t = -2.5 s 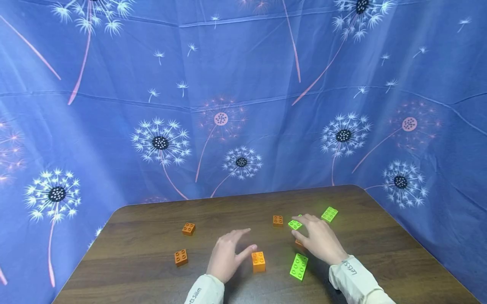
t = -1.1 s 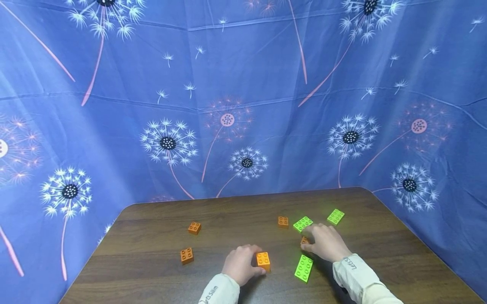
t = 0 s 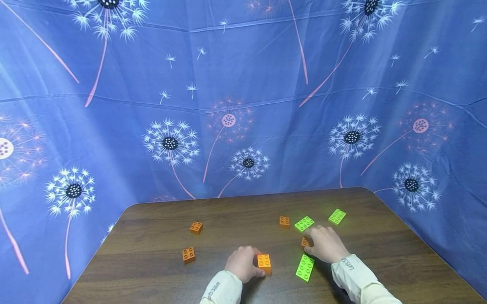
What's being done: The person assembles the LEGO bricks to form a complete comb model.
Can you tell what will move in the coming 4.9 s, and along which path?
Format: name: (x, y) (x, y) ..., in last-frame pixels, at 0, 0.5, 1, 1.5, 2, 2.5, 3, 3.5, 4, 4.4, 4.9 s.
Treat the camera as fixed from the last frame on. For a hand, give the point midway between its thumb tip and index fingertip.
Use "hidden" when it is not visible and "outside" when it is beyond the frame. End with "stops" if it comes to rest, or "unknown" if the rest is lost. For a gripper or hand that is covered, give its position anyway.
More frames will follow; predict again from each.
dark orange square brick: (307, 242) (300, 240) (287, 238) (276, 240) (268, 248) (265, 256) stops
right hand: (311, 250) (301, 242) (289, 240) (277, 243) (270, 253) (267, 260) (267, 262) (267, 263) (266, 262) (289, 255) (308, 261)

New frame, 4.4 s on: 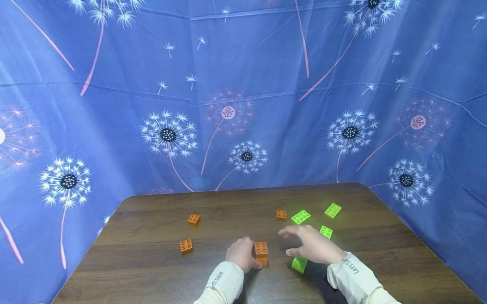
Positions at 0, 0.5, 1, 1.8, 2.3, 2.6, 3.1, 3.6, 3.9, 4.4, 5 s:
lime green rectangular plate: (300, 262) (300, 262) (300, 262) (301, 262) (297, 259) (294, 252) (281, 245) (270, 245) stops
right hand: (287, 247) (305, 254) (308, 262) (302, 269) (298, 264) (295, 256) (281, 248) (271, 248) (268, 250) stops

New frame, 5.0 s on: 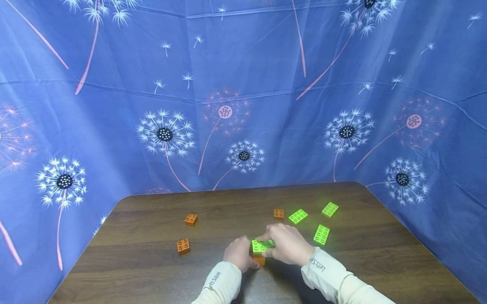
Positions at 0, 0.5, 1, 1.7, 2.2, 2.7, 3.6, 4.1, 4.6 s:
dark orange square brick: (183, 246) (183, 246) (183, 246) (183, 246) hidden hidden (185, 245) (187, 246) (194, 243)
left hand: (259, 262) (259, 262) (259, 262) (247, 254) (214, 237) (195, 238) (191, 251) (193, 252) (200, 247)

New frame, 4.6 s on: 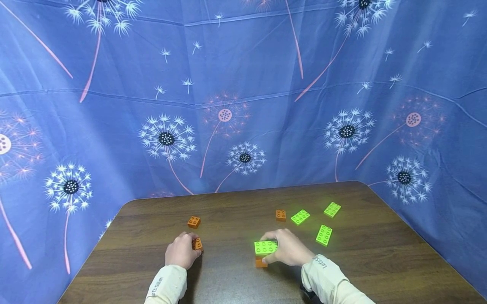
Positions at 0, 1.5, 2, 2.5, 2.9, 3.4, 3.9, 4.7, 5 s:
dark orange square brick: (196, 244) (231, 229) (242, 229) (250, 232) (257, 237) (261, 242) stops
left hand: (202, 249) (238, 233) (249, 233) (258, 238) (265, 242) (269, 247) stops

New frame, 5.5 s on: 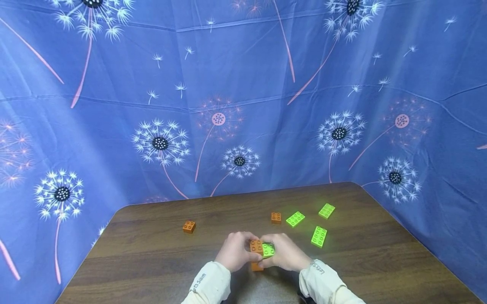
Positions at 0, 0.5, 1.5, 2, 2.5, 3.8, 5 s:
lime green rectangular plate: (319, 236) (319, 236) (319, 236) (319, 236) (318, 236) (316, 239) (302, 237)
right hand: (262, 261) (271, 257) (308, 239) (319, 235) (325, 236) (321, 244) (305, 242)

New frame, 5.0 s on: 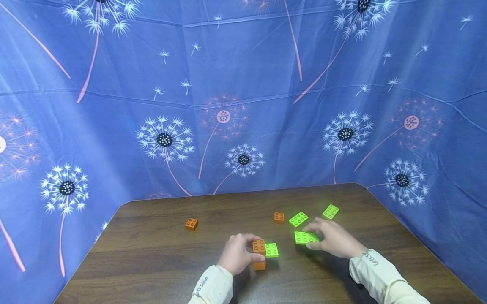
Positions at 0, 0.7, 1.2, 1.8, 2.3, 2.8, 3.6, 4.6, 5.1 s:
lime green rectangular plate: (307, 238) (292, 237) (278, 238) (267, 240) stops
right hand: (309, 243) (294, 240) (280, 243) (270, 245) (266, 247) (267, 249) (266, 249) (281, 242) (288, 222)

